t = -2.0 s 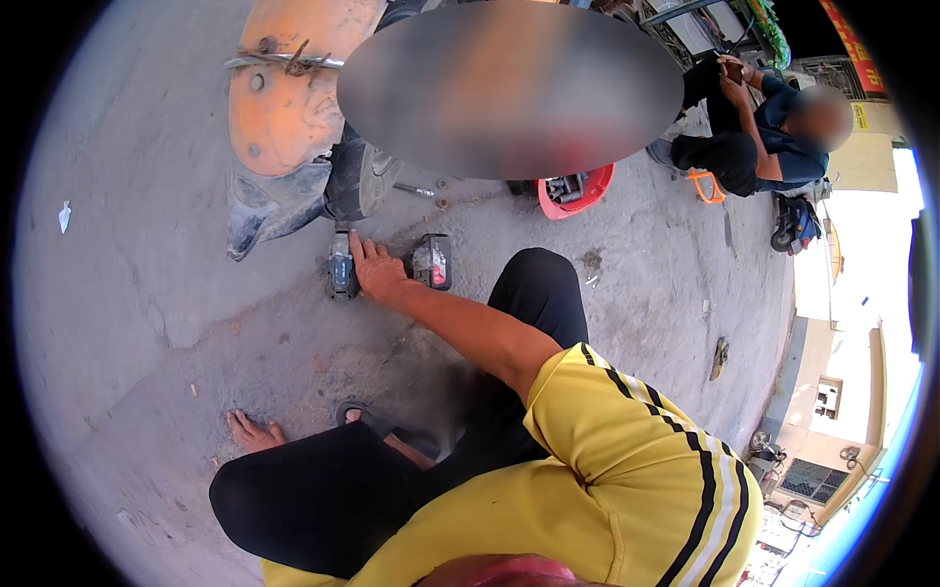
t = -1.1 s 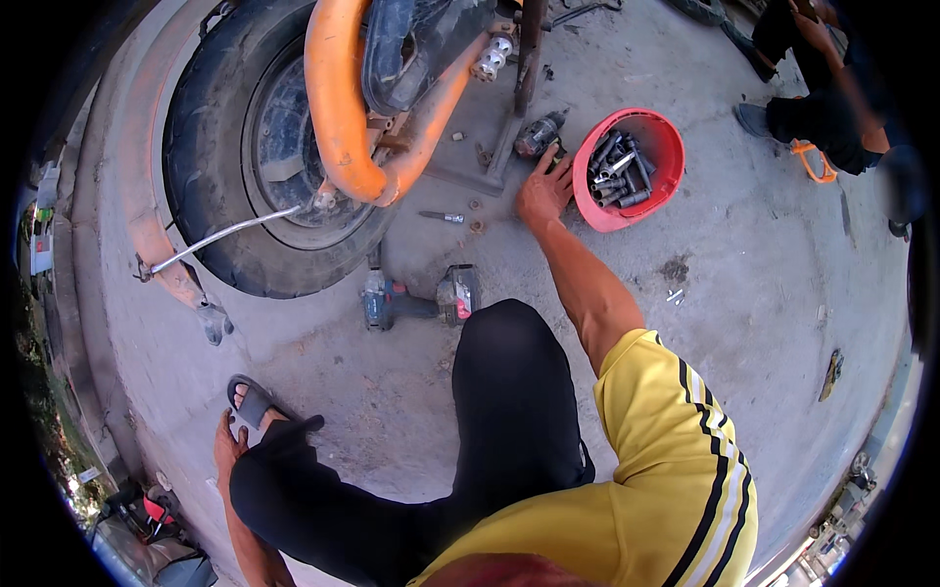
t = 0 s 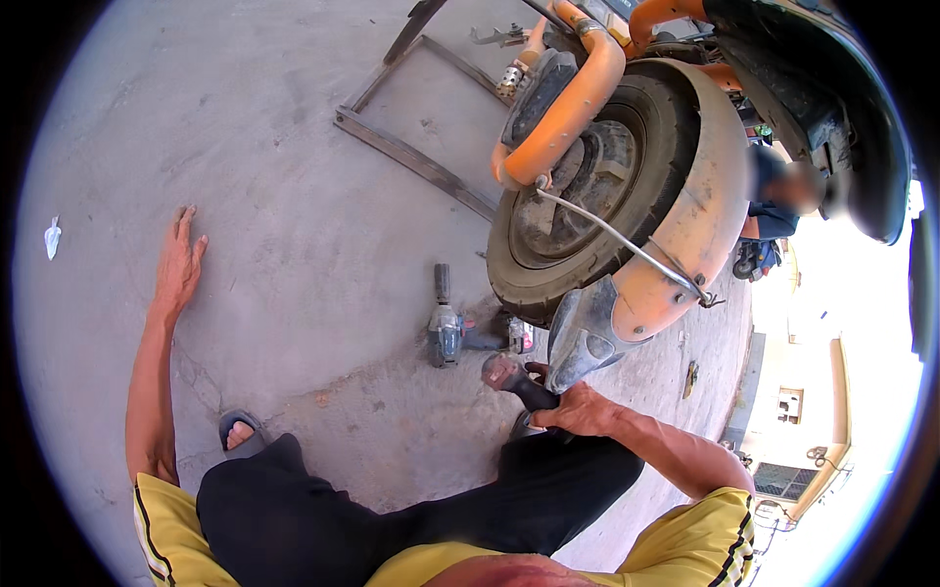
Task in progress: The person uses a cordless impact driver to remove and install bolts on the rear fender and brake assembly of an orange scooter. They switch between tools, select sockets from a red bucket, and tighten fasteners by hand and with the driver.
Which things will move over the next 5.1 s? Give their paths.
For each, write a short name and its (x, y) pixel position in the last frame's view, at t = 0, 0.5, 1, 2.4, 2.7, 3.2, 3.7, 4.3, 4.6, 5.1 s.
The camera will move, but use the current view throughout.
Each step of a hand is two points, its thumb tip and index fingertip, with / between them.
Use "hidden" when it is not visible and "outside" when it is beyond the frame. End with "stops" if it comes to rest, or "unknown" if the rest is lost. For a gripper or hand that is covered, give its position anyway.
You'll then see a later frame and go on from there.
grey and green cordless drill: (521, 384) (353, 223) (370, 232) (368, 233) (365, 241) (367, 240) (364, 189) (397, 45) (412, 7) (442, 42)
thin metal screwdriver bit: hidden (390, 186) (420, 209) (417, 212) (417, 227) (417, 229) (440, 169) (494, 50) (508, 33) (529, 66)
left hand: (197, 239)/(190, 208) (197, 221)/(192, 186) (197, 232)/(191, 189) outside outside outside outside (399, 56)/(412, 69) (419, 9)/(422, 37) (446, 59)/(457, 85)
right hand: (533, 418)/(531, 375) (349, 275)/(381, 222) (342, 275)/(398, 250) (335, 283)/(391, 254) (332, 289)/(391, 262) (334, 292)/(395, 259) (334, 231)/(389, 222) (318, 99)/(427, 72) (443, 63)/(546, 52) (541, 112)/(618, 140)

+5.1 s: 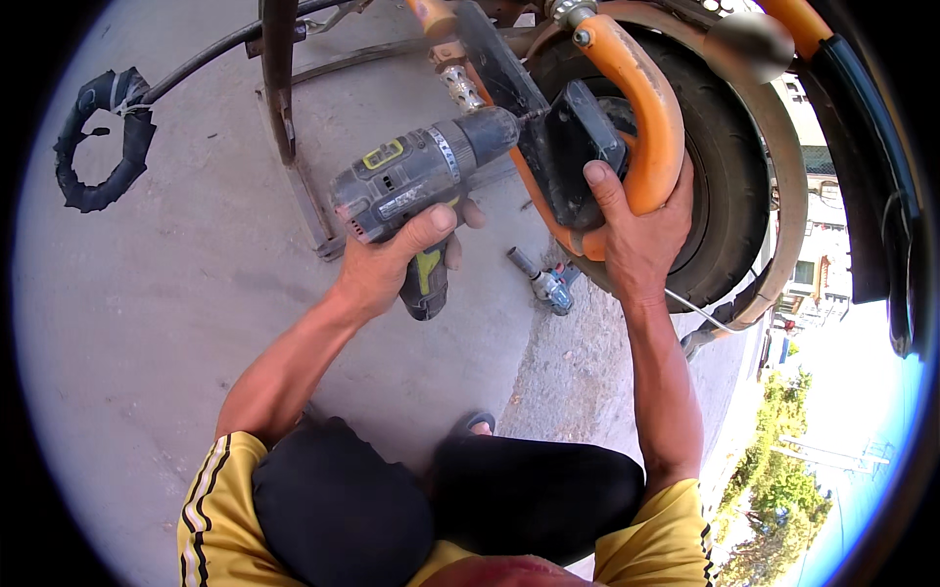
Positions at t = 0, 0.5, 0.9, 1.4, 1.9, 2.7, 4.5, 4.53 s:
grey and green cordless drill: (414, 183) (449, 181) (436, 173) (428, 172) (440, 178) (442, 175) (460, 269) (461, 269)
thin metal screwdriver bit: (530, 114) (556, 110) (552, 111) (546, 113) (554, 117) (553, 111) hidden hidden
left hand: (456, 214)/(462, 188) (485, 217)/(486, 191) (479, 184)/(493, 177) (474, 205)/(476, 180) (473, 226)/(471, 177) (494, 225)/(492, 195) (502, 309)/(500, 264) (501, 308)/(499, 264)
right hand: (583, 169)/(658, 132) (587, 168)/(652, 137) (578, 168)/(638, 141) (570, 163)/(641, 131) (577, 157)/(642, 135) (578, 164)/(647, 138) (610, 157)/(642, 104) (609, 159)/(642, 106)

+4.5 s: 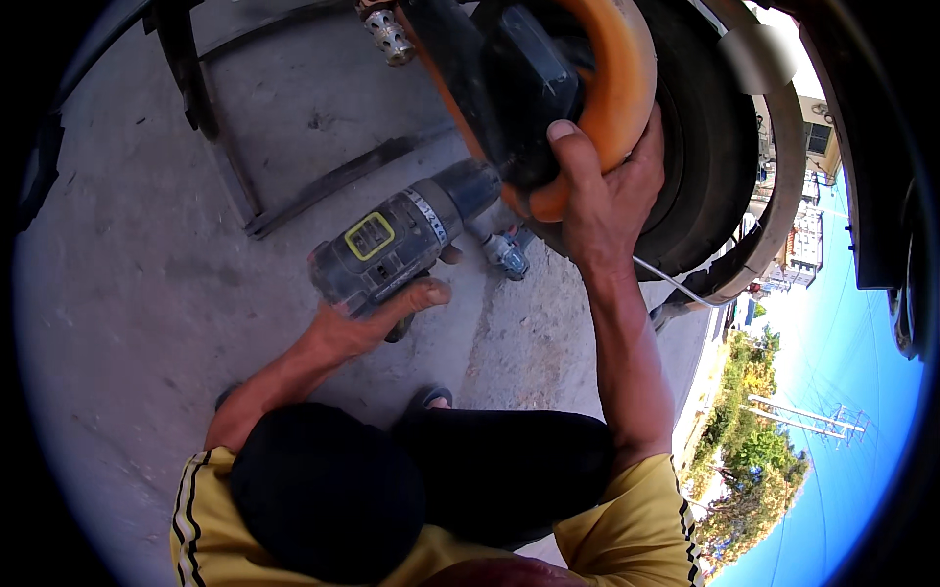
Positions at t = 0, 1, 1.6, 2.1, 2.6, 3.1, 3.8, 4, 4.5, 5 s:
grey and green cordless drill: (397, 247) (388, 229) (379, 222) (381, 222) (387, 234) (391, 234) (321, 285) (322, 301) (318, 303) (326, 237)
thin metal screwdriver bit: hidden hidden hidden hidden hidden hidden (402, 215) (390, 239) (391, 240) (420, 141)
left hand: (443, 290)/(441, 238) (430, 276)/(430, 221) (413, 267)/(427, 211) (416, 270)/(424, 210) (431, 288)/(430, 230) (435, 290)/(434, 234) (349, 312)/(357, 287) (344, 330)/(351, 303) (336, 342)/(343, 306) (343, 303)/(355, 249)
right hand: (570, 113)/(612, 55) (556, 117)/(605, 55) (559, 117)/(605, 58) (559, 118)/(600, 77) (564, 117)/(610, 62) (560, 115)/(607, 57) (574, 122)/(637, 104) (586, 122)/(640, 103) (607, 125)/(639, 109) (651, 123)/(609, 95)

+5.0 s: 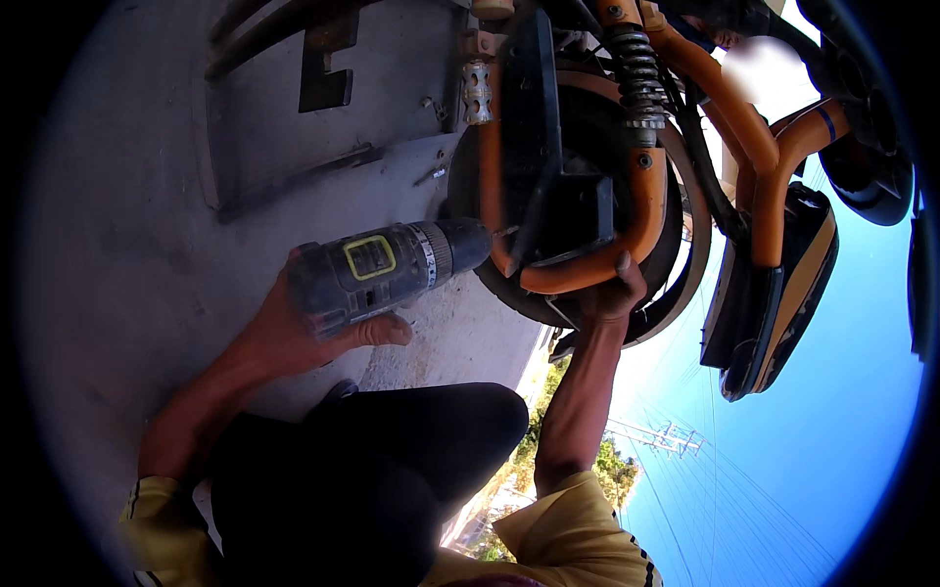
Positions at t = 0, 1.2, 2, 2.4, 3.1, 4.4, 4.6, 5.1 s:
grey and green cordless drill: (379, 273) (438, 213) (416, 186) (467, 155) (431, 217) stops
thin metal screwdriver bit: (504, 232) (516, 169) (495, 162) hidden hidden hidden hidden hidden
left hand: (407, 342)/(406, 291) (419, 215)/(489, 170) (405, 249)/(447, 153) (487, 227)/(440, 158) (461, 234)/(430, 211) (455, 258)/(448, 217) (461, 258)/(448, 213) (464, 264)/(448, 215)
right hand: (624, 261)/(597, 219) (569, 242)/(578, 190) (544, 234)/(558, 196) (554, 227)/(571, 191) (544, 223)/(560, 185) (532, 234)/(546, 200) stops

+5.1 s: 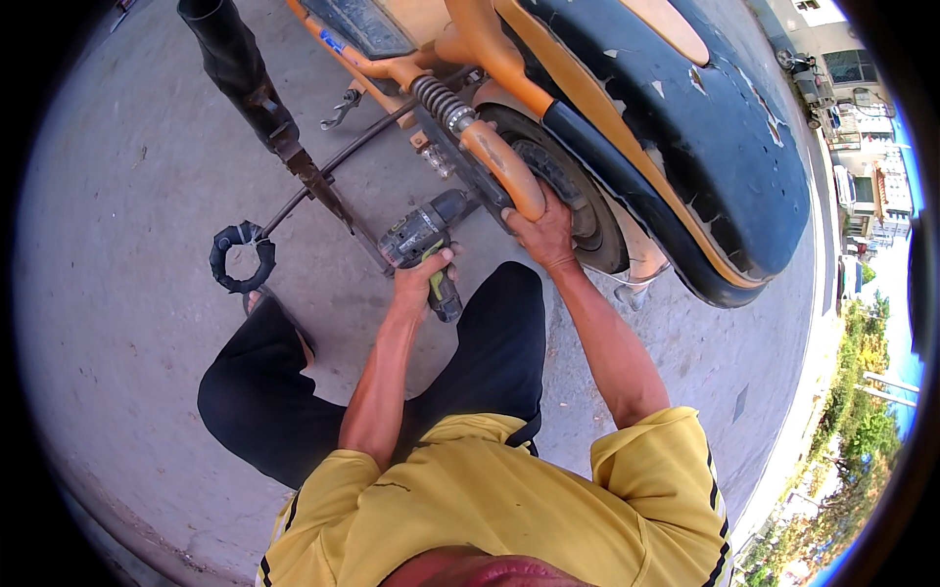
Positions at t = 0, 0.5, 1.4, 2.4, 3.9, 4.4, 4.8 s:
grey and green cordless drill: (421, 239) (422, 239) (425, 243) (411, 310) (451, 273) (457, 290) (465, 293)
left hand: (450, 254)/(446, 233) (450, 252)/(448, 231) (454, 254)/(451, 232) (426, 314)/(419, 313) (445, 296)/(433, 269) (473, 187)/(473, 212) (441, 202)/(457, 216)
right hand: (508, 211)/(519, 182) (507, 212)/(520, 182) (506, 212)/(519, 184) (498, 204)/(518, 174) (439, 287)/(454, 264) (439, 296)/(445, 289) (462, 290)/(459, 282)

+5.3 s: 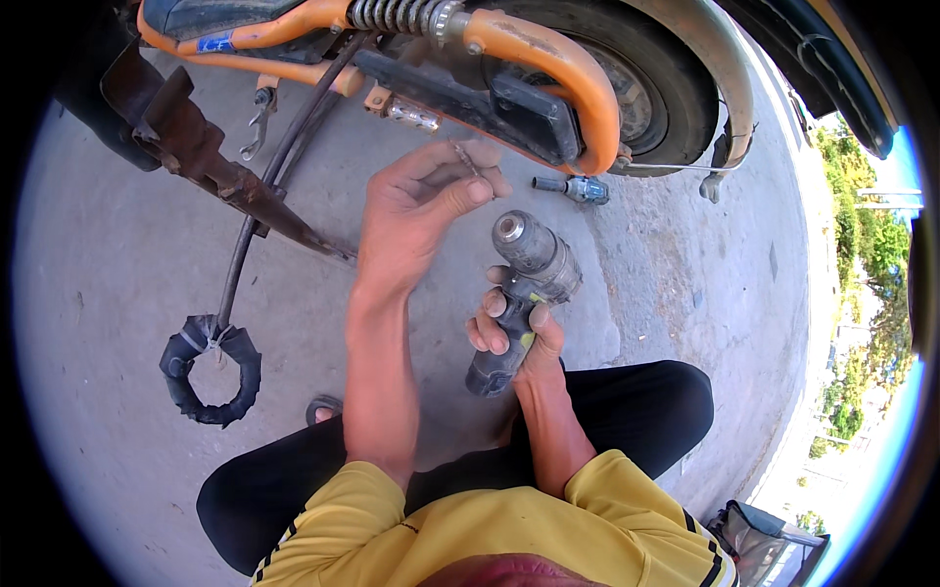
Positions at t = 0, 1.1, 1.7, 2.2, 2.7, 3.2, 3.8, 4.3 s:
grey and green cordless drill: (529, 279) (569, 279) (573, 285) (573, 285) (578, 288) (565, 290) (559, 279) (560, 276)
thin metal screwdriver bit: (468, 161) (530, 191) (516, 195) (513, 190) (519, 188) (514, 197) (504, 172) (510, 171)
left hand: (486, 179)/(490, 158) (547, 215)/(557, 184) (600, 230)/(590, 226) (603, 230)/(594, 229) (611, 236)/(600, 234) (585, 218)/(582, 223) (589, 215)/(576, 214) (585, 213)/(577, 215)
right hand: (548, 311)/(488, 269) (549, 312)/(535, 254) (522, 308)/(536, 252) (518, 311)/(539, 250) (521, 314)/(546, 248) (506, 314)/(530, 248) (504, 306)/(521, 256) (518, 291)/(535, 245)

